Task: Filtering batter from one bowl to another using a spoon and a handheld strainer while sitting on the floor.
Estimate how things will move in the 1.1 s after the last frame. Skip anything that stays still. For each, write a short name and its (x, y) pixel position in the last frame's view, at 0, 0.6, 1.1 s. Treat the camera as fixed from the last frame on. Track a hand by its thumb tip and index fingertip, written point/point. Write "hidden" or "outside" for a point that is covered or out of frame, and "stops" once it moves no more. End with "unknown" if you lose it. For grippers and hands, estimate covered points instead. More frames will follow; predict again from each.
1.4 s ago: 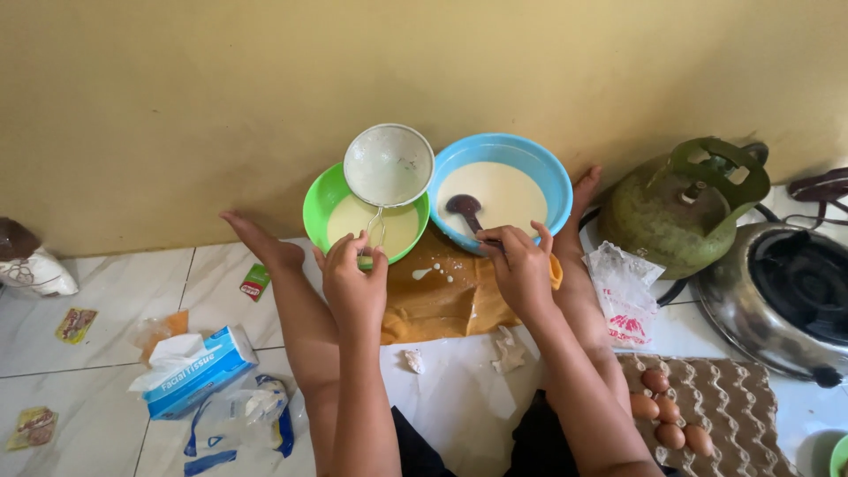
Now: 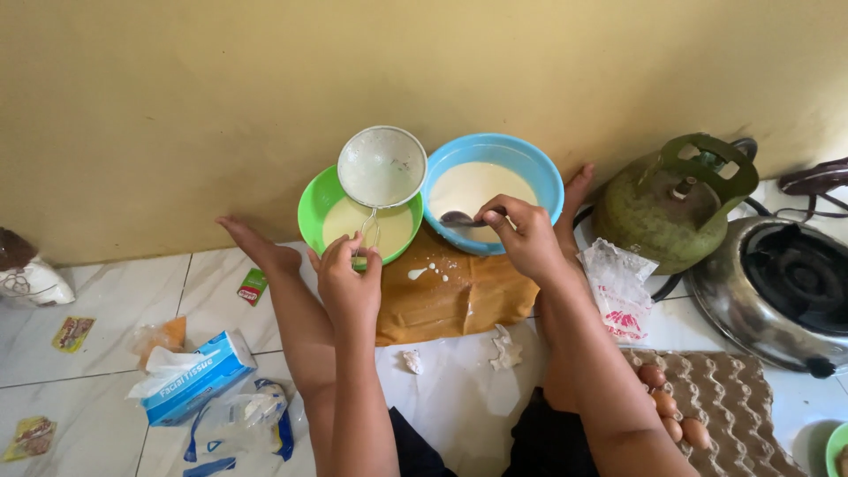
dark purple spoon: (465, 221) (495, 179) (463, 219)
right hand: (486, 213)/(478, 219) (502, 192)/(504, 190) (497, 214)/(490, 218)

